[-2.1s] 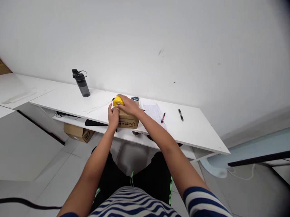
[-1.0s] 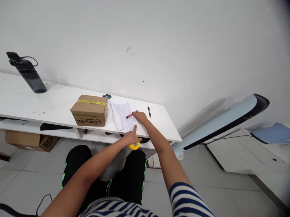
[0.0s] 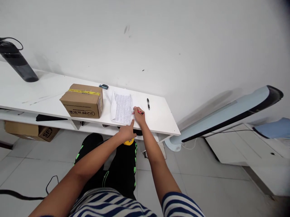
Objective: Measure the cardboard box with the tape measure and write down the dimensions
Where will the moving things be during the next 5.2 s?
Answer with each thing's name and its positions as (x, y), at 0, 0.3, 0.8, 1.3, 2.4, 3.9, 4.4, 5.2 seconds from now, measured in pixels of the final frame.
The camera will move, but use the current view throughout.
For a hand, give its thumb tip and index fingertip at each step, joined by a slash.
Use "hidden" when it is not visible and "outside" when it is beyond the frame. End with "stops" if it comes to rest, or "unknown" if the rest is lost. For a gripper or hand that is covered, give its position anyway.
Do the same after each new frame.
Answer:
yellow tape measure: (129, 142) (130, 141) (129, 142) (130, 142) (130, 142) (130, 142) (122, 151) (65, 90)
red pen: (140, 112) (140, 113) (141, 111) (141, 111) (141, 112) (142, 112) (125, 105) hidden
left hand: (133, 134)/(131, 120) (136, 134)/(133, 119) (134, 135)/(132, 119) (135, 135)/(132, 119) (135, 135)/(133, 119) (135, 136)/(133, 119) (129, 143)/(121, 122) (67, 100)/(58, 94)
right hand: (136, 107)/(133, 113) (135, 108)/(133, 110) (136, 108)/(136, 114) (135, 109)/(135, 114) (136, 110)/(137, 115) (137, 109)/(136, 114) (131, 112)/(131, 105) (64, 94)/(60, 85)

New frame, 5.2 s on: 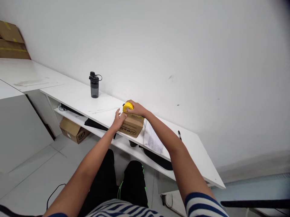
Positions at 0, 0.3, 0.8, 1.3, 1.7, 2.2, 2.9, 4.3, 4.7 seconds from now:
small cardboard box with yellow tape: (133, 124) (132, 124) (133, 121) (134, 123) (130, 122) (130, 122) (131, 121) (126, 120) (119, 125)
yellow tape measure: (128, 107) (128, 108) (152, 117) (127, 107) (132, 105) (130, 105) (139, 123) (137, 102) (125, 99)
left hand: (125, 114)/(118, 108) (125, 114)/(123, 109) (125, 114)/(124, 110) (126, 115)/(120, 110) (126, 109)/(123, 101) (126, 109)/(127, 108) (127, 109)/(128, 108) (112, 112)/(108, 109) unknown
right hand: (128, 110)/(126, 104) (129, 114)/(127, 108) (153, 122)/(151, 116) (127, 109)/(129, 99) (131, 104)/(135, 98) (129, 108)/(130, 101) (137, 126)/(140, 117) (138, 102)/(139, 100) (123, 101)/(125, 98)

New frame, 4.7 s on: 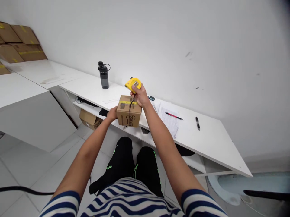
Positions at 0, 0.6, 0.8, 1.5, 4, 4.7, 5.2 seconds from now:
small cardboard box with yellow tape: (129, 112) (134, 113) (136, 113) (139, 116) (121, 101) stops
yellow tape measure: (134, 85) (131, 92) (131, 92) (143, 98) (175, 136) (170, 140) (173, 140)
right hand: (131, 87)/(134, 84) (129, 95)/(131, 85) (129, 96)/(131, 88) (141, 103)/(144, 95) (176, 137)/(173, 138) (169, 140)/(168, 137) (173, 139)/(173, 137)

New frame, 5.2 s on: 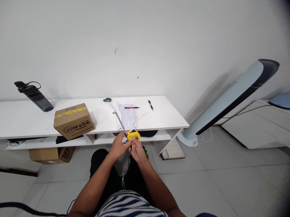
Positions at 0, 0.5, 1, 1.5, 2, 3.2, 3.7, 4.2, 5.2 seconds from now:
yellow tape measure: (133, 136) (130, 126) (139, 127) (140, 130) stops
red pen: (132, 107) (132, 107) (130, 107) (143, 117) (146, 117) (147, 117) (147, 117) (145, 117) (141, 118)
left hand: (131, 140)/(130, 132) (130, 127)/(128, 122) (138, 127)/(138, 123) (139, 131)/(141, 127) stops
right hand: (132, 136)/(133, 134) (138, 128)/(139, 125) (132, 106)/(135, 106) (139, 113)/(137, 115) (141, 115)/(141, 116) (139, 116)/(140, 121) (140, 116)/(141, 122) unknown

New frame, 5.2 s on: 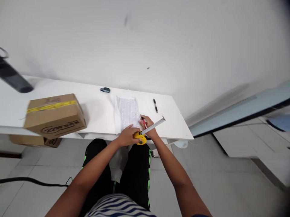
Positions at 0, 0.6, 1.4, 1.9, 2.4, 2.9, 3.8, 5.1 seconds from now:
small cardboard box with yellow tape: (55, 116) (55, 116) (55, 116) (55, 116) (55, 116) (55, 116) (65, 124) (70, 124)
yellow tape measure: (140, 139) (138, 152) (51, 143) (57, 150) (62, 169) (72, 128) (56, 112) (56, 98)
red pen: (144, 123) hidden hidden (136, 118) stops
left hand: (140, 141)/(141, 135) (138, 149)/(138, 141) (38, 143)/(52, 134) (47, 162)/(57, 140) (50, 181)/(64, 150) outside/(9, 143) (35, 127)/(29, 118) (51, 131)/(39, 125)

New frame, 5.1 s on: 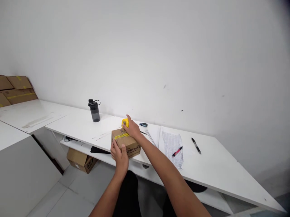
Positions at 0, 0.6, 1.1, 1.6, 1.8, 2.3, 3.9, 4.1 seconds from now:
small cardboard box with yellow tape: (126, 143) (141, 133) (129, 141) (130, 142) stops
yellow tape measure: (125, 123) (137, 117) (124, 123) (131, 126) (130, 124) (130, 126) (134, 140) (135, 135)
left hand: (121, 143)/(114, 138) (132, 130)/(128, 124) (120, 142)/(113, 138) unknown
right hand: (124, 124)/(127, 115) (135, 118)/(137, 113) (124, 124)/(125, 117) (130, 129)/(131, 121) (129, 128)/(131, 119) (129, 128)/(131, 119) (132, 143)/(133, 133) (132, 138)/(133, 131)

